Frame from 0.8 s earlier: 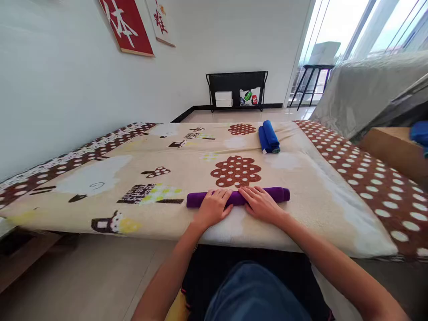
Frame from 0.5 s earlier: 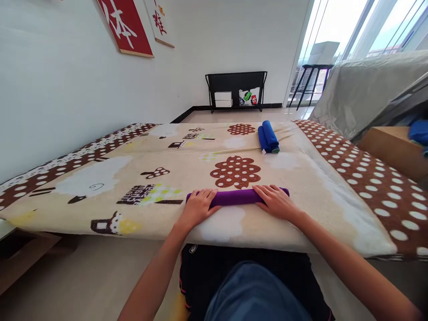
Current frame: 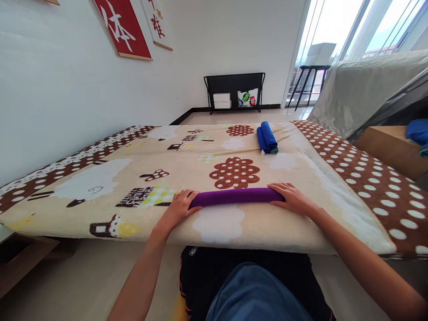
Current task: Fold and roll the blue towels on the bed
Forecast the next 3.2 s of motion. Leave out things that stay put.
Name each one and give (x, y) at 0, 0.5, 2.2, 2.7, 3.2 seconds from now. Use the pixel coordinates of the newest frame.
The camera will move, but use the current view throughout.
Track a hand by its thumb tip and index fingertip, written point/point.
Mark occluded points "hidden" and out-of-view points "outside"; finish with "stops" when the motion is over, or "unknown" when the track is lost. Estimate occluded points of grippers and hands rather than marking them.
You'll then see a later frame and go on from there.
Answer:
rolled purple towel: (235, 196) (239, 192) (295, 137) (323, 132) (340, 129)
left hand: (202, 206)/(200, 194) (208, 200)/(211, 188) (271, 227)/(263, 203) (269, 228)/(267, 207) (264, 231)/(270, 213)
right hand: (271, 202)/(266, 186) (273, 198)/(267, 183) (300, 100)/(301, 77) unknown

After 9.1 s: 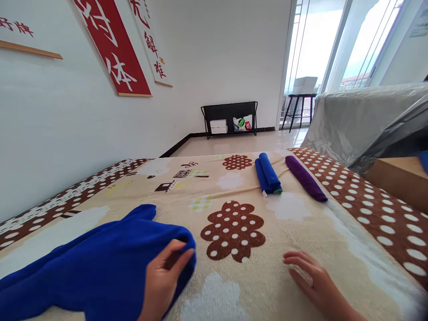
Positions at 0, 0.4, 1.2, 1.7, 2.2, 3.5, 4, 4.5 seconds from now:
blue towel: (117, 266) (185, 284) (179, 304) (181, 307) outside hidden hidden (253, 314)
left hand: (205, 257)/(198, 258) outside/(245, 308) outside outside outside unknown
right hand: (289, 272)/(281, 268) outside/(248, 317) outside outside outside unknown

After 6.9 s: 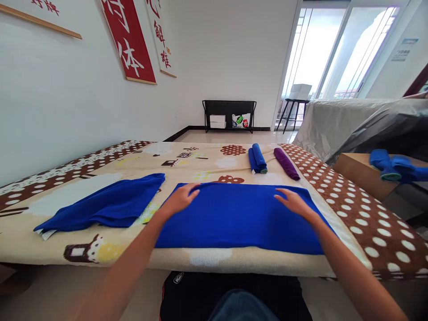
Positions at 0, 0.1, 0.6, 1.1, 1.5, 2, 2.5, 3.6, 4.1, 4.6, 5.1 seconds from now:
left hand: (199, 190)/(200, 186) (224, 193)/(226, 186) (186, 189)/(184, 184) (179, 186)/(174, 183) (180, 182)/(176, 180) (177, 179)/(176, 180) (177, 178)/(175, 181) (232, 191)/(232, 184) (185, 187)/(185, 182) (234, 189)/(233, 182) (179, 189)/(178, 184)
right hand: (276, 195)/(274, 190) (247, 196)/(247, 189) (285, 191)/(286, 186) (298, 185)/(302, 188) (301, 178)/(303, 181) (301, 178)/(303, 181) (298, 182)/(297, 182) (249, 190)/(246, 186) (292, 189)/(291, 185) (241, 190)/(238, 185) (300, 192)/(298, 188)

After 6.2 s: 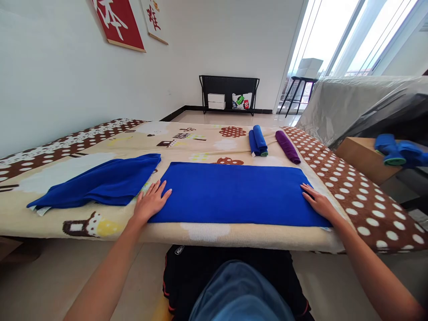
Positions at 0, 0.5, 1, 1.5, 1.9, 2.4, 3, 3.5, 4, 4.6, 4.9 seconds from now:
left hand: (170, 191)/(166, 181) (212, 196)/(217, 182) (229, 206)/(229, 193) (153, 212)/(152, 200) (149, 213)/(150, 203) (228, 204)/(233, 191) (156, 206)/(152, 196) (216, 184)/(217, 174) (204, 181)/(204, 172) (188, 170)/(183, 165) (204, 169)/(204, 163)
right hand: (303, 194)/(298, 186) (261, 200)/(256, 191) (247, 205)/(244, 195) (308, 212)/(306, 203) (324, 217)/(323, 209) (251, 204)/(247, 194) (308, 203)/(310, 196) (252, 187)/(250, 179) (276, 179)/(275, 173) (284, 172)/(285, 169) (285, 172)/(285, 169)

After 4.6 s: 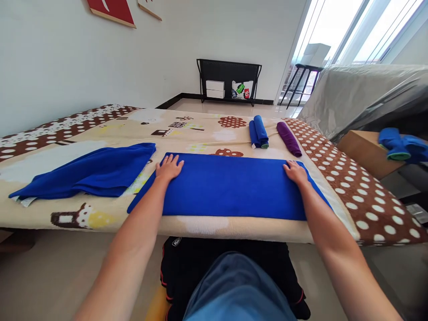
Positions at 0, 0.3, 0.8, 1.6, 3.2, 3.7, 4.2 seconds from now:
blue towel: (232, 185) (233, 184) (232, 186) (231, 188) (240, 120) (238, 122) (236, 125)
left hand: (184, 161)/(179, 156) (202, 160)/(201, 155) (238, 160)/(239, 155) (237, 158)/(236, 158) (166, 60)/(172, 62) unknown
right hand: (284, 165)/(286, 162) (286, 165)/(286, 162) (221, 226)/(214, 209) (256, 232)/(249, 214) unknown

